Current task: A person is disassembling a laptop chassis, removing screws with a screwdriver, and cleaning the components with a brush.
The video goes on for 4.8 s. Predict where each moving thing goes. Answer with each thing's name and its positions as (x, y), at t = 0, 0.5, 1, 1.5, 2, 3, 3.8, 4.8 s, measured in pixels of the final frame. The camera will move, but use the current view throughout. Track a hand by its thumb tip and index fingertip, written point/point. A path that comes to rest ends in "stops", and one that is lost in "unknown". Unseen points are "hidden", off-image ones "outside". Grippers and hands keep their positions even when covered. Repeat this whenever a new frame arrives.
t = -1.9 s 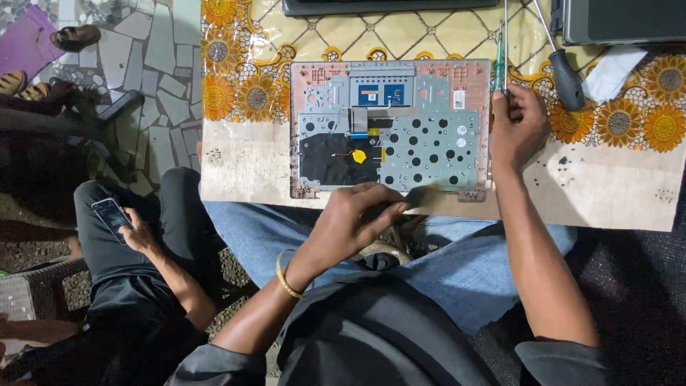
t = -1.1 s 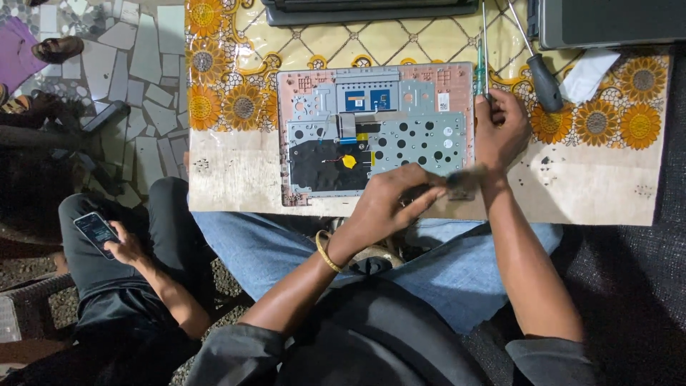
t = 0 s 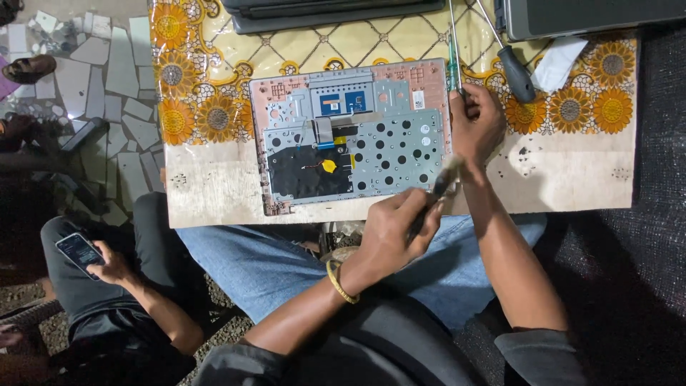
black-handled cleaning brush: (434, 195) (437, 215) (442, 187) (444, 181) (445, 207) (439, 99) (440, 109) (441, 165)
left hand: (437, 211)/(430, 214) (451, 221)/(440, 223) (453, 208)/(439, 206) (454, 191)/(439, 203) (463, 203)/(447, 215) (462, 84)/(452, 96) (452, 74)/(446, 100) (471, 152)/(446, 168)

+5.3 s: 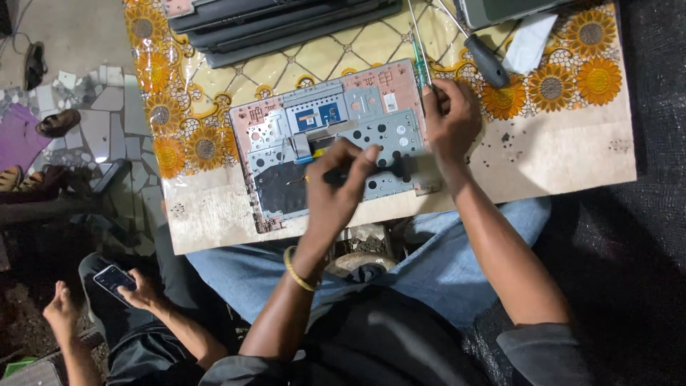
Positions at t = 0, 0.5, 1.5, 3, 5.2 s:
black-handled cleaning brush: (377, 169) (383, 53) (393, 65) (280, 87) (266, 137)
left hand: (373, 153)/(369, 172) (400, 57)/(386, 65) (412, 60)/(383, 79) (280, 83)/(274, 103) (266, 119)/(268, 135)
right hand: (425, 87)/(431, 84) (428, 88)/(433, 83) (429, 87)/(428, 89) (427, 88)/(432, 89) (442, 133)/(439, 118)

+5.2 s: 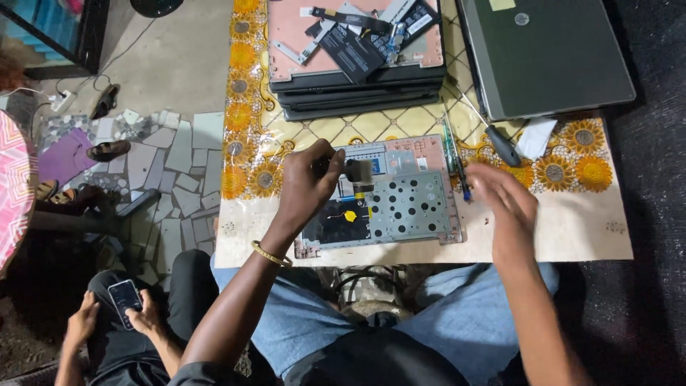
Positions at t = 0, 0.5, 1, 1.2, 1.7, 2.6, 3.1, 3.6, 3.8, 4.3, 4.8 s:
black-handled cleaning brush: (339, 168) (337, 170) (330, 164) (339, 167) (340, 168) (364, 152) (331, 155) (343, 153) (353, 164) (333, 134) (305, 142)
left hand: (343, 155)/(339, 168) (344, 156)/(346, 168) (332, 149)/(326, 166) (339, 151)/(333, 168) (338, 150)/(336, 165) (370, 158)/(372, 149) (350, 151)/(332, 162) (345, 146)/(335, 168) (356, 144)/(350, 163) (350, 130)/(335, 140) (314, 140)/(302, 149)

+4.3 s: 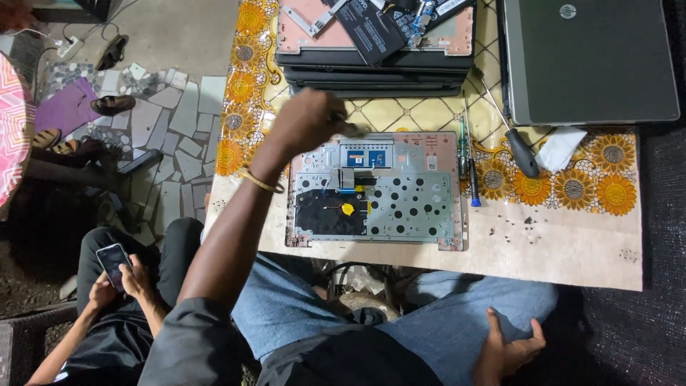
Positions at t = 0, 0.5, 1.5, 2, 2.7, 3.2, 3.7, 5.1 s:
black-handled cleaning brush: (337, 121) (306, 126) (316, 156) (316, 177) (357, 147) (381, 153) (387, 150) (433, 150)
left hand: (355, 119)/(338, 128) (316, 126)/(302, 134) (331, 122)/(315, 146) (331, 127)/(314, 155) (376, 133)/(365, 150) (393, 135)/(383, 152) (405, 142)/(384, 152) (446, 137)/(434, 154)

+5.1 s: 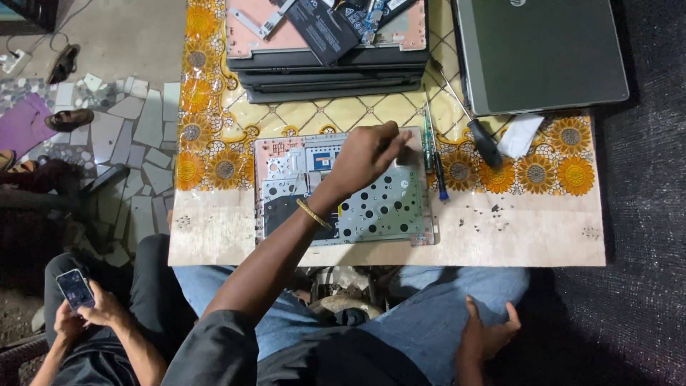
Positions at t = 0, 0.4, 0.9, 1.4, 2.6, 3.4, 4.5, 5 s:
black-handled cleaning brush: (394, 147) (393, 150) (334, 179) (314, 183) (289, 177) (277, 182) (265, 231) (311, 238)
left hand: (406, 133)/(397, 151) (405, 151)/(402, 156) (348, 177)/(328, 189) (324, 176)/(309, 185) (291, 150)/(283, 173) (273, 164)/(274, 179) (268, 219)/(271, 228) (314, 233)/(315, 241)

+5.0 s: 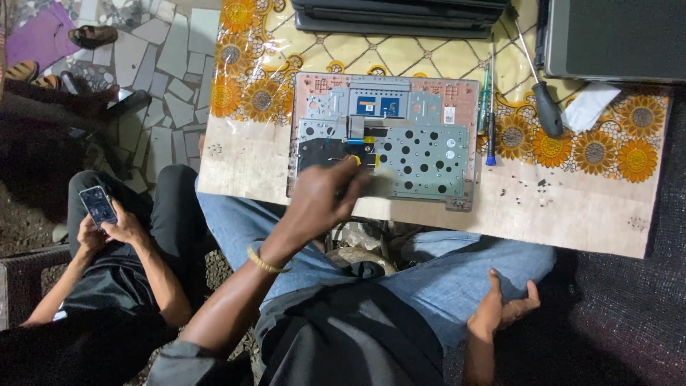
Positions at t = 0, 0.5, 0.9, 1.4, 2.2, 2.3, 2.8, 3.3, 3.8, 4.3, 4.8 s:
black-handled cleaning brush: (354, 182) (364, 187) (355, 153) (387, 159) (446, 164) (450, 152) (419, 129) (375, 137) (347, 154) (328, 183) (233, 155)
left hand: (359, 177)/(358, 186) (376, 186)/(365, 197) (367, 157)/(358, 160) (403, 163)/(403, 158) (466, 148)/(444, 166) (468, 136)/(450, 157) (443, 147)/(434, 138) (382, 165)/(394, 143) (354, 175)/(345, 173) (333, 186)/(327, 187) (217, 187)/(221, 175)
right hand: (493, 270)/(527, 282) (493, 270)/(527, 281) (493, 270)/(527, 282) (492, 271)/(527, 283) (490, 271)/(528, 283) (491, 272)/(530, 282) (490, 272)/(527, 281) (492, 272)/(529, 281) (491, 270)/(526, 281) (493, 272)/(529, 282) (483, 203)/(490, 199)

